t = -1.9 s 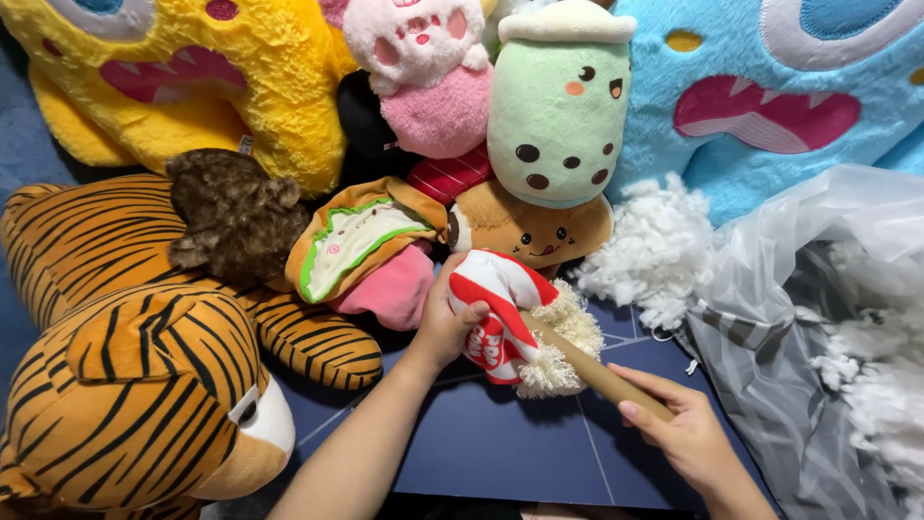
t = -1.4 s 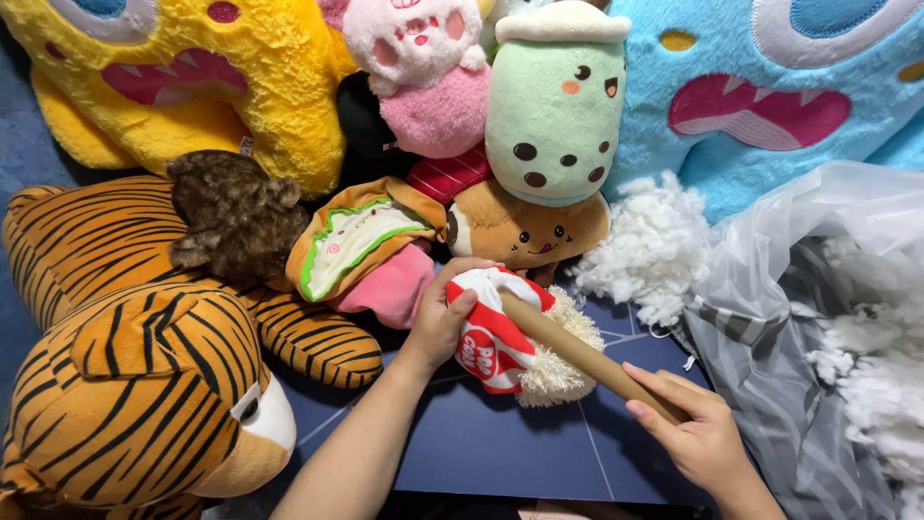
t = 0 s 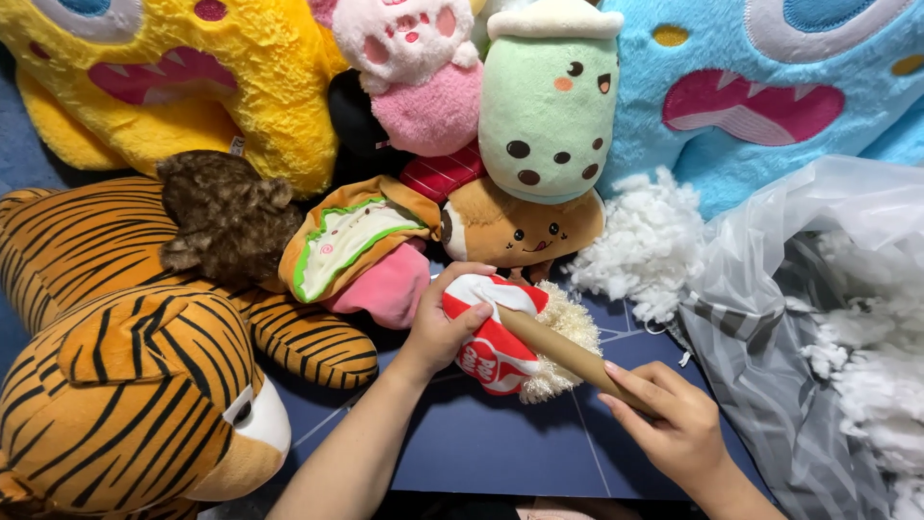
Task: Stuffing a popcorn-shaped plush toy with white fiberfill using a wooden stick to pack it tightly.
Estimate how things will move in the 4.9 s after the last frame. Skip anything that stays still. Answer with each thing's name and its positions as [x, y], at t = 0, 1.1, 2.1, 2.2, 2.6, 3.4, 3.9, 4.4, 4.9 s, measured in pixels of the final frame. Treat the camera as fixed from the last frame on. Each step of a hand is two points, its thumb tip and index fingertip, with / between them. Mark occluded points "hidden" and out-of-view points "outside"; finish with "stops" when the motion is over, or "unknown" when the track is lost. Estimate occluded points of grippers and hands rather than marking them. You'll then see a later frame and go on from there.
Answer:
wooden stick: [577, 361] [622, 372] [594, 380] [600, 377] [607, 375] [597, 390] [623, 362] [613, 364] [617, 379]
left hand: [489, 305]/[491, 274] [510, 324]/[505, 272] [498, 350]/[498, 270] [495, 347]/[494, 270] [501, 356]/[512, 283] [508, 318]/[509, 281] [489, 320]/[512, 276] [518, 326]/[501, 280] [472, 307]/[470, 260]
right hand: [606, 398]/[611, 365] [668, 397]/[658, 374] [643, 391]/[625, 379] [651, 388]/[635, 377] [656, 388]/[640, 379] [594, 406]/[604, 381] [658, 401]/[663, 368] [614, 388]/[622, 372] [657, 402]/[640, 381]

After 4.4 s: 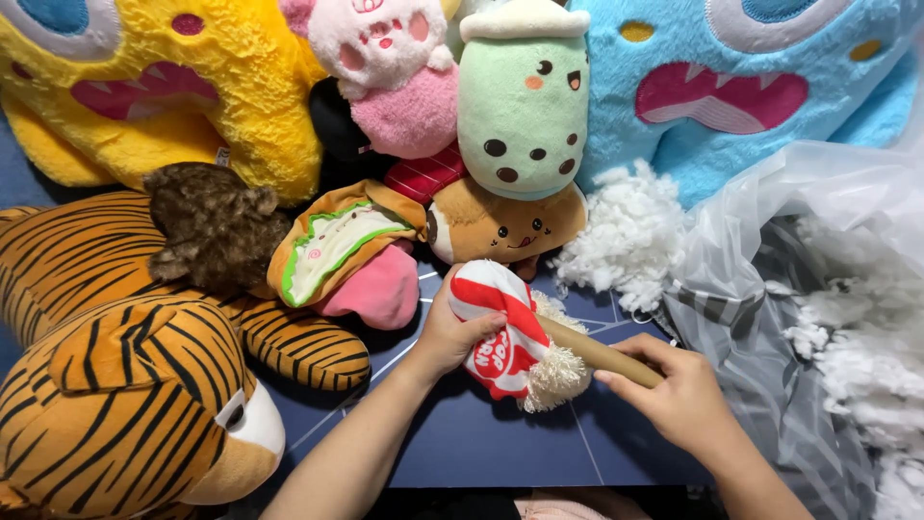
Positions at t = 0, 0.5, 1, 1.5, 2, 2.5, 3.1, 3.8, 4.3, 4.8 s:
red and white popcorn plush toy: [513, 335] [499, 318] [504, 306] [505, 319] [514, 347] [502, 330] [508, 344] [516, 310] [509, 334] [503, 332]
wooden stick: [601, 354] [605, 368] [607, 348] [605, 339] [592, 339] [584, 335] [588, 382] [618, 337] [606, 370] [570, 388]
left hand: [504, 319]/[486, 275] [457, 303]/[456, 258] [474, 308]/[455, 260] [476, 315]/[477, 256] [494, 325]/[508, 289] [476, 300]/[491, 268] [496, 310]/[499, 295] [474, 303]/[483, 253] [480, 301]/[482, 268] [484, 297]/[476, 261]
right hand: [601, 377]/[609, 361] [644, 388]/[628, 369] [659, 386]/[655, 358] [655, 378]/[655, 349] [628, 368]/[623, 333] [621, 363]/[614, 341] [588, 398]/[596, 368] [644, 369]/[650, 342] [623, 389]/[620, 361] [576, 385]/[561, 384]

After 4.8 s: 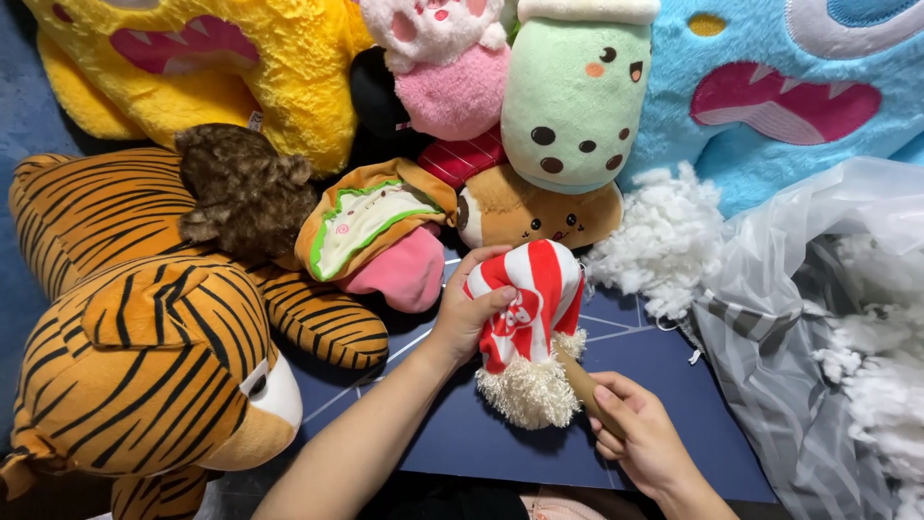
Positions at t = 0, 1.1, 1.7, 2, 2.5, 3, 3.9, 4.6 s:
red and white popcorn plush toy: [530, 328] [541, 322] [541, 310] [549, 325] [549, 321] [554, 317] [530, 319] [559, 327]
wooden stick: [589, 390] [600, 419] [615, 386] [619, 399] [610, 399] [633, 392] [623, 379] [638, 393]
left hand: [515, 291]/[507, 253] [541, 307]/[540, 283] [534, 307]/[535, 285] [560, 330]/[561, 326] [560, 329]/[565, 327] [506, 273]/[502, 253] [492, 273]/[484, 227] [532, 308]/[501, 248]
right hand: [597, 388]/[580, 386] [591, 387]/[564, 378] [606, 396]/[611, 368] [600, 394]/[596, 374] [597, 399]/[593, 362] [632, 372]/[618, 363] [635, 381]/[617, 369] [621, 391]/[622, 369]

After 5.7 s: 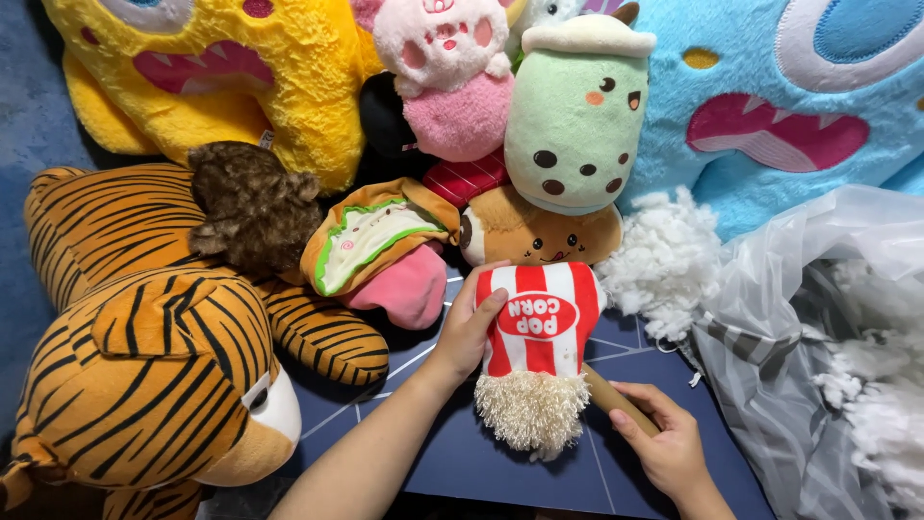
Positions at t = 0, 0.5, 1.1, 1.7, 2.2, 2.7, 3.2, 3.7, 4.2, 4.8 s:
red and white popcorn plush toy: [534, 351] [533, 352] [534, 353] [535, 354] [554, 353] [572, 363] [577, 369] [566, 360] [549, 350] [544, 359]
wooden stick: [618, 404] [616, 403] [618, 404] [618, 405] [649, 413] [697, 406] [699, 403] [684, 397] [670, 371] [613, 371]
left hand: [504, 290]/[506, 267] [503, 289]/[507, 273] [503, 292]/[505, 275] [504, 293]/[503, 277] [508, 311]/[500, 289] [524, 334]/[526, 282] [520, 382]/[548, 293] [541, 354]/[539, 280] [522, 328]/[525, 266] [526, 341]/[532, 291]
right hand: [614, 414]/[614, 389] [613, 414]/[613, 389] [614, 414]/[612, 389] [613, 416]/[612, 391] [647, 425]/[646, 398] [705, 429]/[710, 399] [718, 431]/[721, 393] [707, 428]/[705, 392] [711, 408]/[720, 382] [635, 387]/[630, 378]

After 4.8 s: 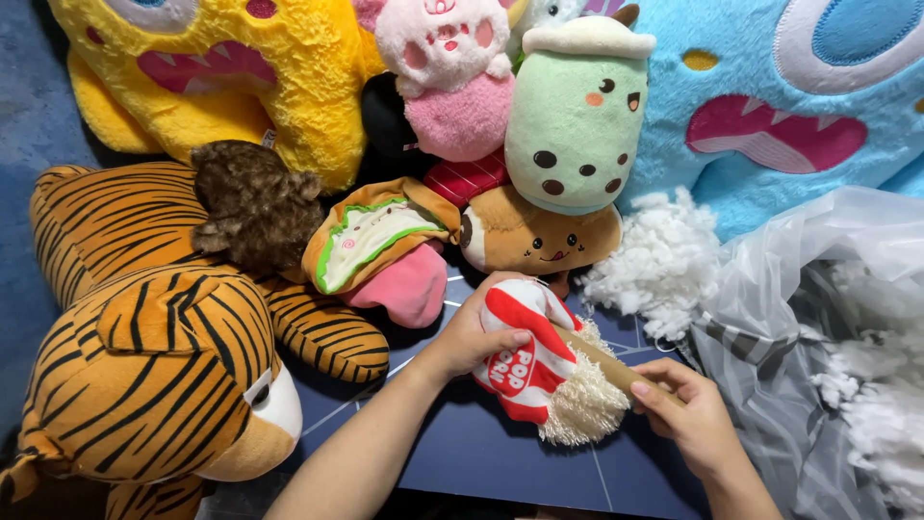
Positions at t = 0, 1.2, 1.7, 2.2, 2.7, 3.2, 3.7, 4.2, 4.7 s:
red and white popcorn plush toy: [544, 358] [531, 337] [539, 363] [542, 353] [543, 357] [534, 355] [526, 353] [528, 355] [535, 358]
wooden stick: [614, 370] [639, 368] [634, 375] [648, 378] [642, 367] [661, 364] [652, 385] [639, 375] [656, 377]
left hand: [527, 340]/[533, 291] [504, 294]/[505, 273] [517, 311]/[548, 303] [518, 317]/[519, 280] [524, 332]/[524, 286] [502, 317]/[521, 268] [496, 308]/[519, 273] [499, 314]/[521, 285] [518, 337]/[525, 288]
right hand: [635, 386]/[630, 377] [662, 364]/[667, 367] [648, 371]/[653, 372] [660, 403]/[666, 370] [676, 394]/[680, 371] [720, 405]/[728, 381] [695, 418]/[697, 385] [681, 407]/[686, 379] [708, 391]/[704, 382]

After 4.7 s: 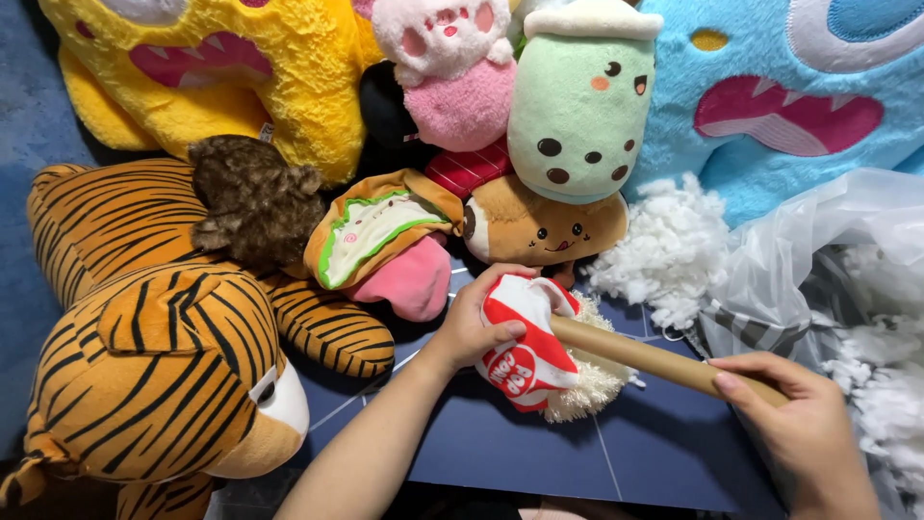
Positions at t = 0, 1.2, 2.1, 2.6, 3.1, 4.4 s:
wooden stick: [664, 364] [654, 366] [630, 373] [619, 386] [617, 382] [636, 392]
left hand: [524, 326]/[530, 276] [528, 308]/[522, 253] [505, 286]/[505, 252] [525, 309]/[519, 259] [530, 322]/[521, 258] [534, 316]/[530, 275]
right hand: [717, 377]/[713, 368] [697, 395]/[703, 381] [639, 385]/[646, 369] [635, 405]/[644, 387] [622, 393]/[629, 375] [655, 412]/[643, 388]

